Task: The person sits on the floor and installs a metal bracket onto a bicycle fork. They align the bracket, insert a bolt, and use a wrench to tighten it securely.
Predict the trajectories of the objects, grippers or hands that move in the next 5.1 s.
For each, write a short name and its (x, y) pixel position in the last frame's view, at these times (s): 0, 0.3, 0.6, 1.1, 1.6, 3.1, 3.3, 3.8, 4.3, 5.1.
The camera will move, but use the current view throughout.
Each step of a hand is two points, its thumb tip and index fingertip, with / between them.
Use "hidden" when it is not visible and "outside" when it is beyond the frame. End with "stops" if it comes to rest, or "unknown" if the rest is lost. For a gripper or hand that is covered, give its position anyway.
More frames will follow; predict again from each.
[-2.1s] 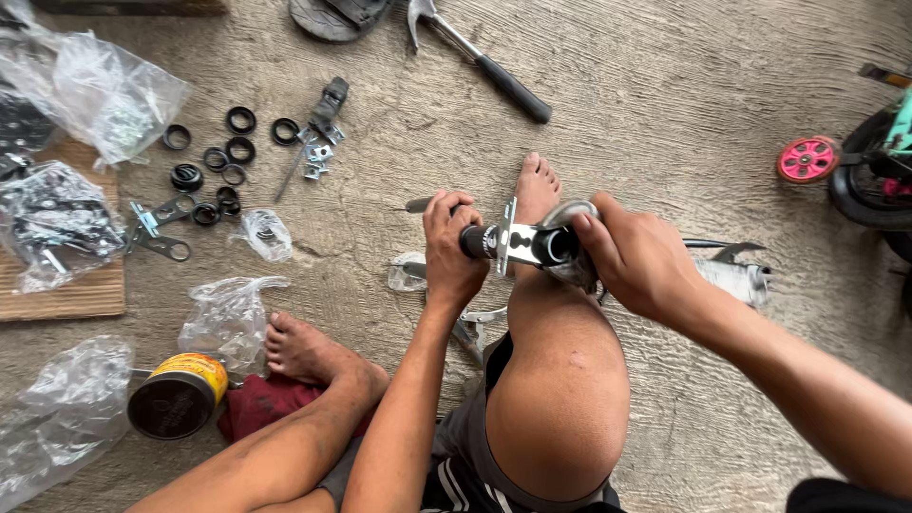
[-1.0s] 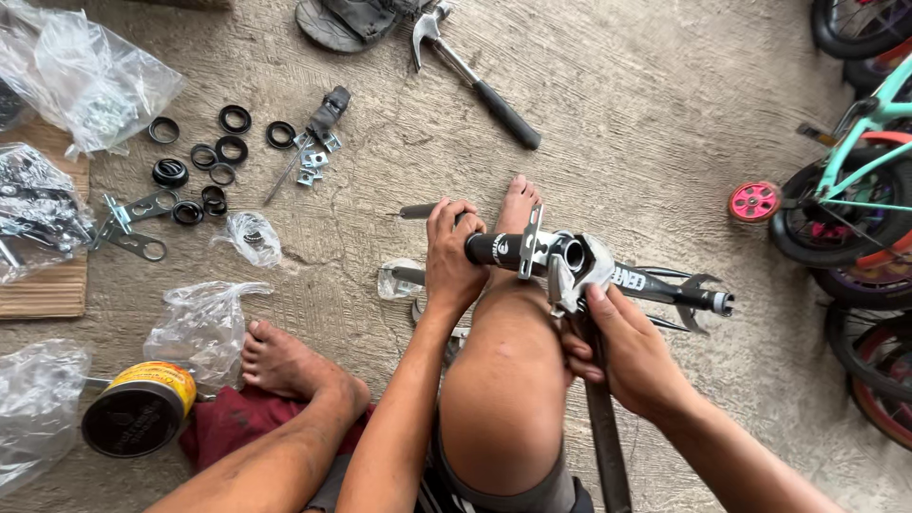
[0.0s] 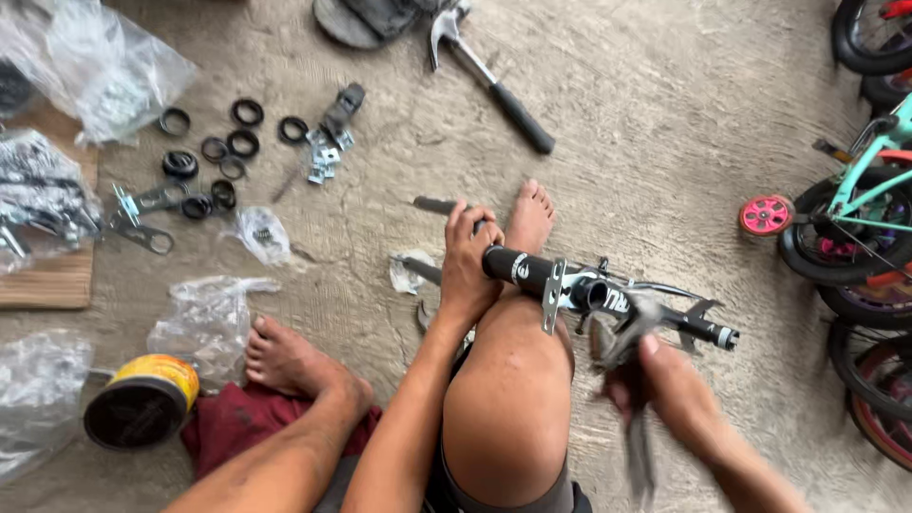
black bicycle frame with fork and metal bracket: (584, 292) (594, 297) (595, 301) (599, 304) (601, 301) (605, 307) (596, 304) (605, 310) (584, 297) (603, 307)
large adjustable wrench: (634, 378) (727, 250) (706, 197) (694, 243) (661, 399) (636, 193) (646, 196) (672, 210) (635, 357) (759, 242)
right hand: (644, 332)/(611, 372) (654, 262)/(665, 262) (619, 287)/(651, 250) (611, 289)/(653, 272) (664, 337)/(637, 373) (617, 295)/(619, 230) (619, 302)/(621, 241) (617, 311)/(628, 258) (615, 312)/(608, 333) (662, 310)/(704, 277)

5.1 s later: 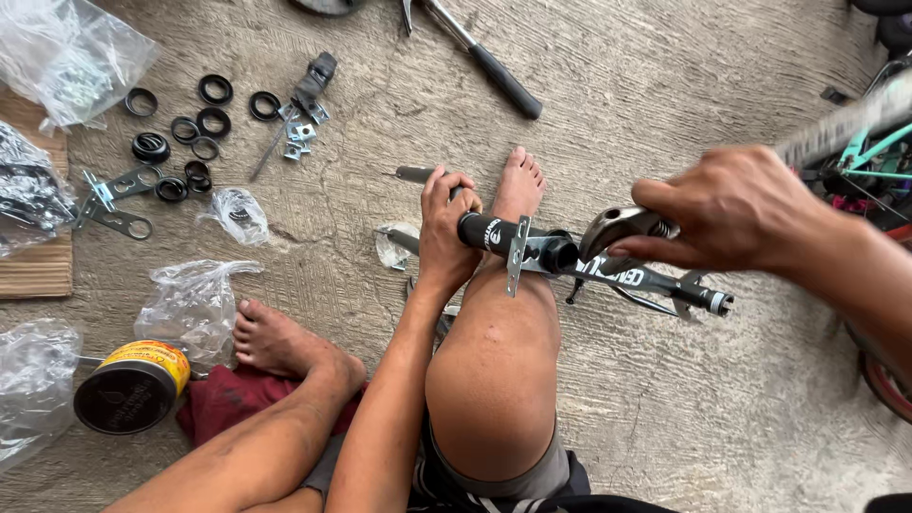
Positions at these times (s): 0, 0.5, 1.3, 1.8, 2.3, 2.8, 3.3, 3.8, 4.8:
black bicycle frame with fork and metal bracket: (577, 261) (575, 264) (565, 262) (573, 258) (568, 260) (579, 266) (548, 256) (558, 258) (558, 251)
large adjustable wrench: (734, 178) (656, 136) (591, 345) (622, 375) (719, 178) (619, 144) (642, 279) (618, 367) (617, 344)
right hand: (634, 259)/(679, 222) (591, 241)/(618, 183) (595, 274)/(572, 326) (621, 303)/(593, 365) (614, 256)/(653, 223) (580, 256)/(596, 188) (582, 250)/(600, 270) (616, 289)/(583, 331) (630, 282)/(590, 314)

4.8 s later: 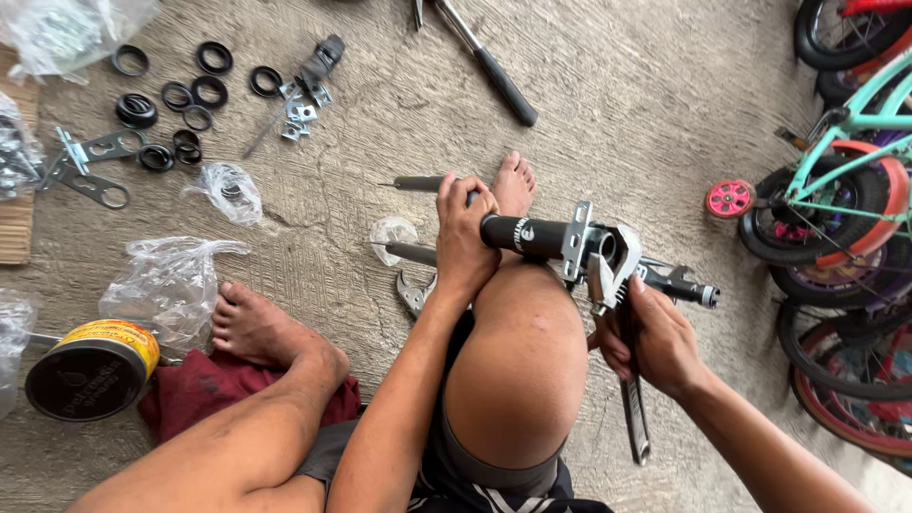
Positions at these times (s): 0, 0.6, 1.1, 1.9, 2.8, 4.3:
black bicycle frame with fork and metal bracket: (570, 245) (578, 271) (568, 258) (593, 274) (612, 282) (595, 286)
large adjustable wrench: (624, 335) (653, 360) (666, 340) (534, 372) (717, 200) (659, 330)
left hand: (497, 213)/(496, 207) (516, 274)/(508, 258) (512, 261)/(508, 246) (505, 259)/(495, 256) (511, 264)/(500, 261) (507, 273)/(501, 275)
right hand: (639, 277)/(599, 306) (653, 284)/(620, 331) (644, 273)/(616, 300) (583, 344)/(534, 343) (630, 253)/(676, 234) (628, 312)/(608, 327)

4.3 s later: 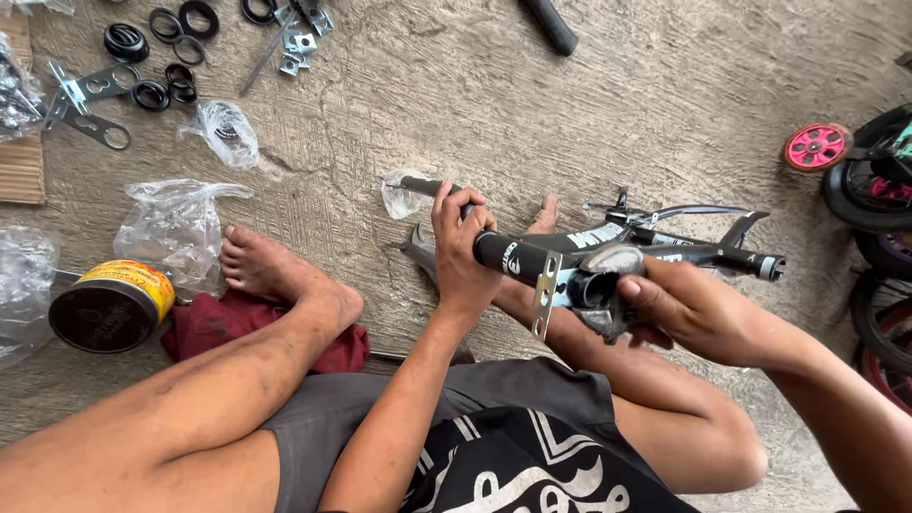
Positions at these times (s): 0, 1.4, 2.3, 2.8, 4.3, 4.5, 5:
black bicycle frame with fork and metal bracket: (598, 249) (612, 239) (626, 251) (626, 256) (564, 238) (570, 245) (586, 248)
large adjustable wrench: (663, 306) (631, 343) (549, 377) (577, 402) (705, 184) (708, 208) (713, 200)
left hand: (500, 229)/(491, 232) (499, 216)/(491, 215) (493, 219)/(481, 216) (506, 222)/(486, 223) (515, 210)/(497, 213) (517, 219)/(501, 220) (523, 228)/(505, 227)
right hand: (627, 283)/(605, 297) (624, 295)/(591, 306) (587, 305)/(539, 315) (618, 332)/(574, 361) (625, 273)/(632, 227) (642, 300)/(627, 255) (658, 320)/(625, 222)

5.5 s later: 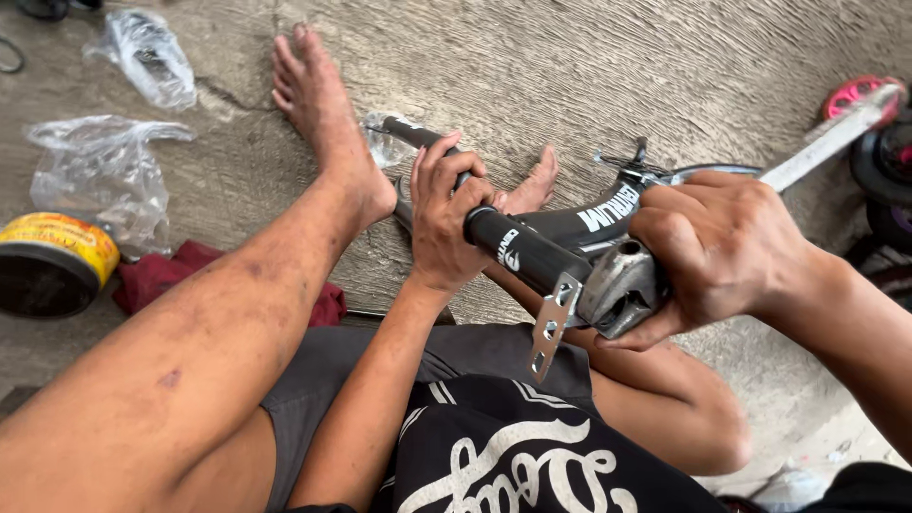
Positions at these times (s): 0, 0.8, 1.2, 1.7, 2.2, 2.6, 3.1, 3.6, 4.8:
black bicycle frame with fork and metal bracket: (577, 232) (598, 277) (594, 239) (613, 247) (635, 247) (647, 204) (655, 198) (657, 185) outside
large adjustable wrench: (734, 207) (678, 278) (690, 242) (807, 349) (613, 308) (613, 308) (613, 308) hidden hidden
left hand: (504, 197)/(487, 200) (501, 236)/(499, 230) (498, 203)/(493, 195) (493, 208)/(481, 205) (506, 198)/(491, 202) (517, 165)/(502, 169) (527, 161)/(513, 158) (526, 165)/(516, 150) (148, 393)/(1, 266)
right hand: (611, 344)/(648, 226) (566, 328)/(623, 234) (592, 260)/(620, 220) (740, 290)/(758, 301) (491, 213)/(566, 158) (575, 164)/(559, 157) (577, 165)/(550, 158) (664, 193)/(684, 170) (710, 78)/outside

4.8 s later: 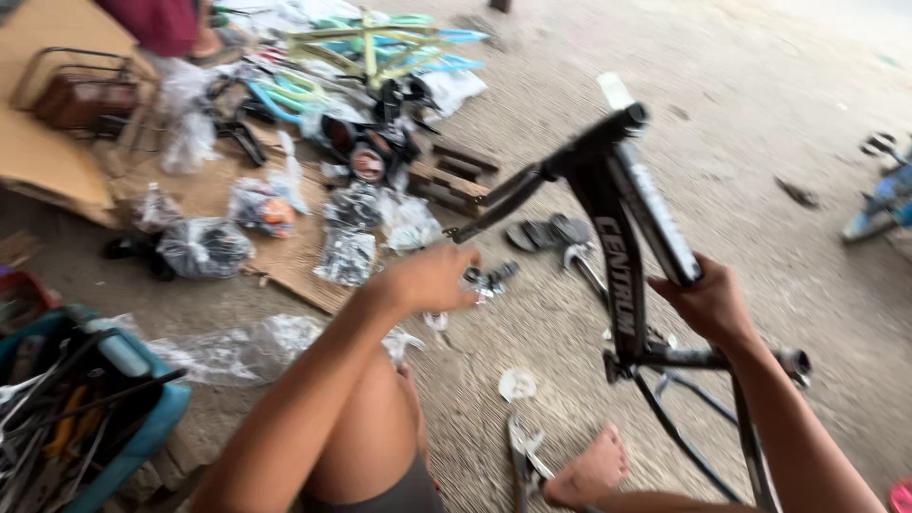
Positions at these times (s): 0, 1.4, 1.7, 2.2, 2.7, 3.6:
black bicycle frame with fork and metal bracket: (638, 249) (649, 241) (654, 244) (639, 196) (566, 108) (546, 110)
left hand: (474, 300)/(474, 261) (467, 298)/(457, 275) (468, 297)/(460, 273) (393, 299)/(399, 279) (428, 300)/(423, 298) (437, 298)/(426, 295)
right hand: (651, 283)/(666, 268) (642, 261)/(668, 287) (650, 269)/(682, 285) (646, 220)/(670, 224) (568, 107)/(582, 108) (543, 103)/(553, 96)

